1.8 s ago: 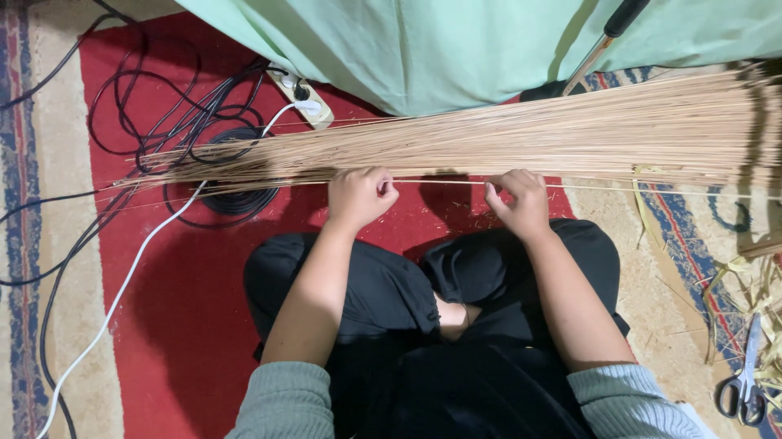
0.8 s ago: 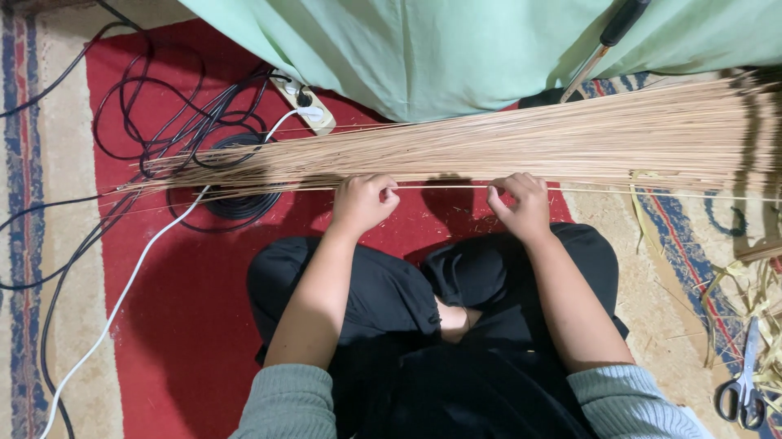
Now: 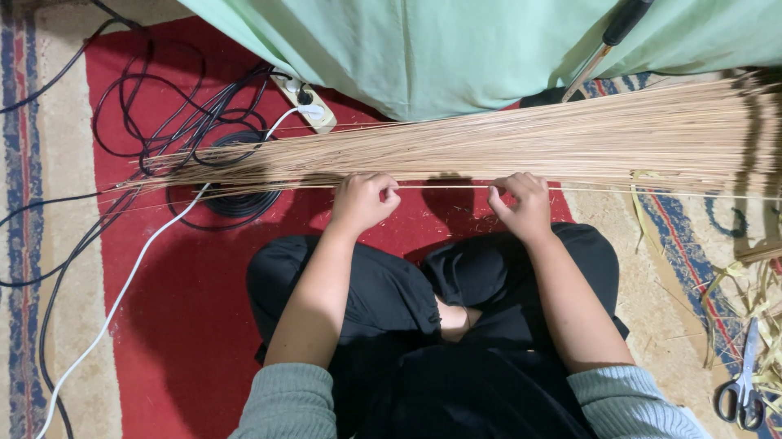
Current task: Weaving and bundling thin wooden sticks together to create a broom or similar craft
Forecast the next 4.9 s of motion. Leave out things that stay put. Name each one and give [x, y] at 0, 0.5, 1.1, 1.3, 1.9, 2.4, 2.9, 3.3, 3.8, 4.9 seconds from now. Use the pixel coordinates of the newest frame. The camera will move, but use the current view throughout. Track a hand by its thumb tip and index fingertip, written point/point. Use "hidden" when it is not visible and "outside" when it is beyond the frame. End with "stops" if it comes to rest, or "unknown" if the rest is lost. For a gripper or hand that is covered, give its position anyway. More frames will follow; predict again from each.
thin wooden stick: [442, 187] [436, 195] [429, 186] [436, 187] [432, 197] [431, 202] [432, 202] [429, 206] [428, 207] [417, 193]
left hand: [388, 193]/[393, 189] [410, 199]/[406, 202] [384, 189]/[382, 193] [401, 193]/[398, 194] [414, 205]/[412, 200] [423, 211]/[422, 206] [418, 212]/[416, 207] [420, 213]/[420, 209] [420, 213]/[419, 211] [381, 198]/[375, 197]
right hand: [492, 188]/[491, 186] [471, 198]/[469, 195] [535, 193]/[535, 190] [517, 194]/[515, 188] [452, 206]/[450, 200] [435, 209]/[435, 206] [446, 200]/[446, 198] [432, 209]/[430, 208] [449, 196]/[446, 195] [473, 196]/[473, 198]

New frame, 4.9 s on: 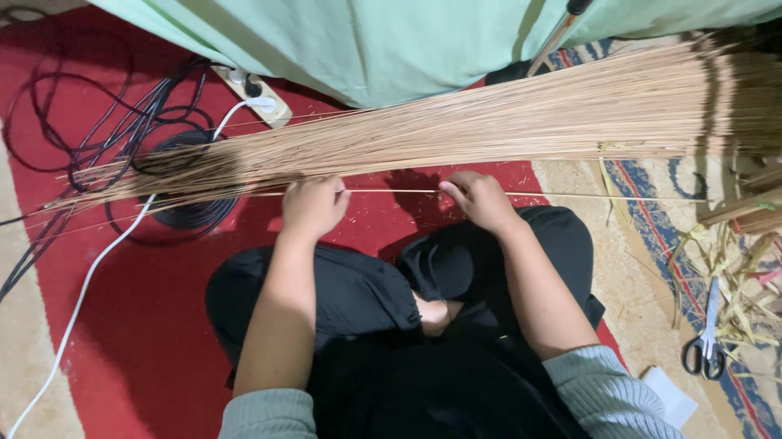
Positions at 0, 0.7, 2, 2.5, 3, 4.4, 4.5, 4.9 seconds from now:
thin wooden stick: [385, 190] [390, 193] [394, 203] stops
thin wooden stick: hidden hidden [420, 148] [421, 143] [380, 187] [329, 148] [337, 152] [340, 173]
left hand: [348, 196]/[342, 195] [346, 200]/[350, 204] [375, 164]/[369, 159] [364, 147]/[360, 147] [337, 197]/[336, 196] [292, 167]/[301, 161] [302, 166]/[308, 165] [335, 179]/[334, 173]
right hand: [444, 186]/[444, 188] [500, 189]/[499, 187] [476, 146]/[475, 141] [492, 143]/[493, 140] [458, 186]/[454, 181] [529, 113]/[528, 117] [543, 115]/[536, 116] [480, 166]/[473, 158]

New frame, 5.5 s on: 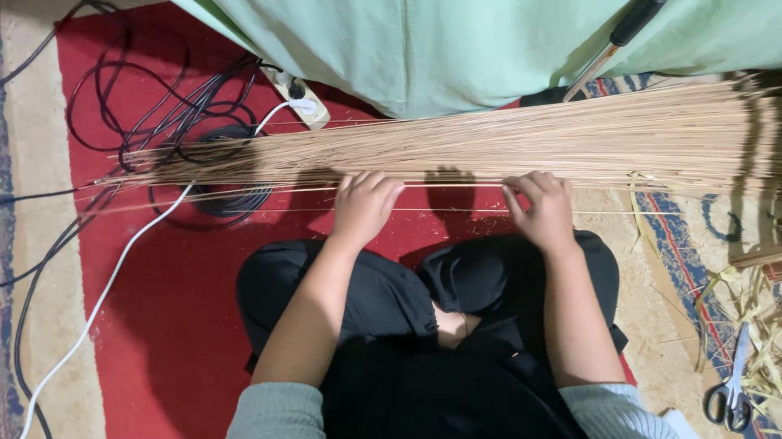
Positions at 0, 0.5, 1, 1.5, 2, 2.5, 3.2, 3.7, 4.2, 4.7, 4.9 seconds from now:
thin wooden stick: [409, 184] [423, 195] [439, 191] [445, 186] [443, 180] [463, 176] [452, 184] [444, 209] [452, 206] stops
left hand: [401, 189]/[399, 189] [415, 196]/[412, 195] [407, 192]/[405, 191] [397, 186]/[396, 184] [320, 176]/[320, 174] [151, 205]/[158, 203] [393, 189]/[398, 192] [374, 212]/[371, 209] [387, 191]/[387, 182] [385, 182]/[383, 177] [394, 178]/[388, 173]
right hand: [504, 192]/[505, 187] [478, 207]/[478, 198] [481, 202]/[480, 190] [485, 197]/[484, 190] [507, 185]/[502, 181] [536, 189]/[532, 183] [487, 193]/[479, 187] [515, 208]/[511, 202] [512, 186]/[510, 179] [506, 179]/[508, 179] [508, 172]/[508, 166]

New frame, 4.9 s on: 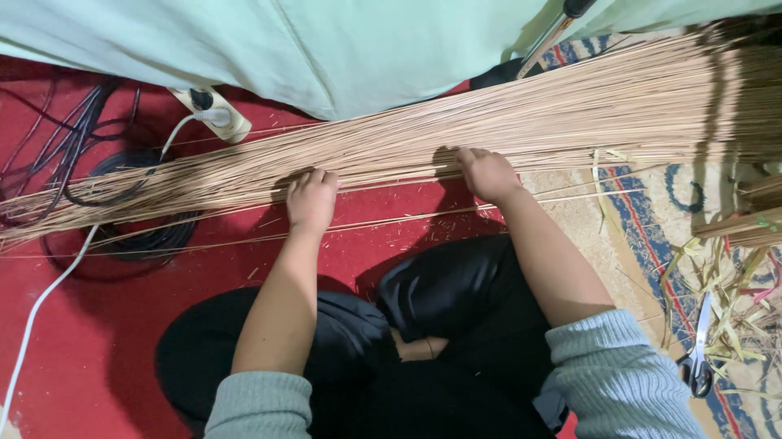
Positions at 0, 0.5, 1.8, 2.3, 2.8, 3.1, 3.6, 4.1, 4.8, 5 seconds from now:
thin wooden stick: [330, 178] [273, 205] [229, 228] [224, 228] [221, 228] [219, 232] [209, 231] [196, 234] [179, 250] [177, 249]
left hand: [337, 188]/[330, 183] [360, 198]/[357, 197] [308, 222]/[305, 217] [301, 219]/[297, 216] [307, 218]/[305, 215] [322, 219]/[320, 215] [325, 221]/[325, 218] [327, 224]/[330, 223] [329, 225]/[329, 228] [329, 228]/[329, 233]
right hand: [462, 167]/[461, 160] [425, 186]/[424, 182] [483, 186]/[499, 158] [480, 191]/[482, 163] [469, 193]/[469, 188] [446, 201]/[445, 196] [445, 206]/[445, 206] [452, 198]/[451, 203] [438, 208]/[436, 207] [439, 211]/[437, 208]

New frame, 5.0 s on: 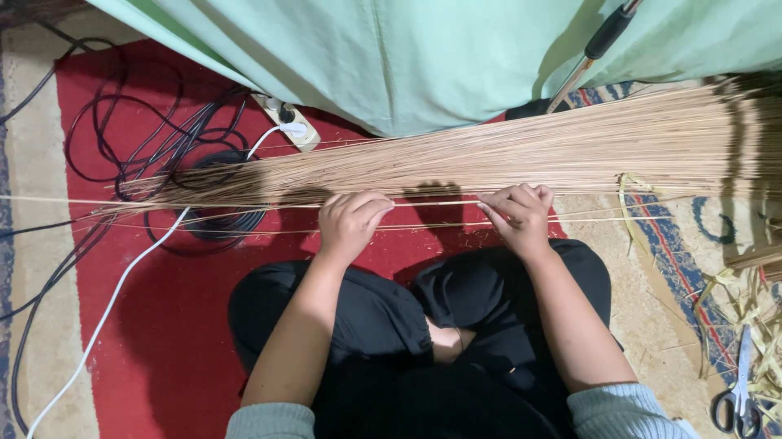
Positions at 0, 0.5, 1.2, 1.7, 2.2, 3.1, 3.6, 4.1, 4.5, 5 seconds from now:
thin wooden stick: [271, 207] [270, 201] [269, 205] [268, 208] [268, 206] [268, 207] [267, 208] [268, 209] [266, 207] [260, 218]
left hand: [389, 204]/[389, 208] [389, 209]/[386, 205] [392, 206]/[395, 197] [388, 201]/[394, 202] [392, 203]/[393, 198] [390, 206]/[383, 211] [389, 206]/[383, 209] [390, 207]/[385, 208] [395, 208]/[397, 202] [417, 215]/[415, 213]
right hand: [481, 203]/[479, 200] [480, 203]/[479, 201] [479, 205]/[480, 201] [480, 206]/[480, 202] [480, 206]/[482, 202] [480, 205]/[481, 202] [482, 206]/[483, 202] [480, 206]/[483, 202] [477, 208]/[480, 203] [456, 217]/[455, 208]

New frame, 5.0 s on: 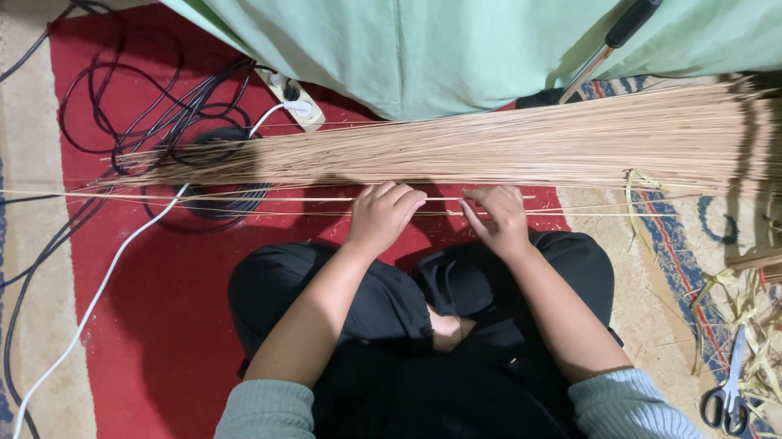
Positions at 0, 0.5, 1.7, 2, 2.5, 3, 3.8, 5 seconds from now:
thin wooden stick: [263, 199] [257, 205] [253, 219] [253, 218] [253, 216] [253, 221] [255, 231] [255, 217]
left hand: [423, 201]/[422, 199] [422, 204]/[419, 197] [432, 216]/[428, 214] [424, 208]/[420, 206] [430, 214]/[424, 215] [437, 220]/[424, 204] [430, 225]/[426, 219] [423, 212]/[424, 203]
right hand: [463, 204]/[463, 195] [461, 206]/[462, 201] [448, 214]/[447, 213] [449, 214]/[449, 214] stops

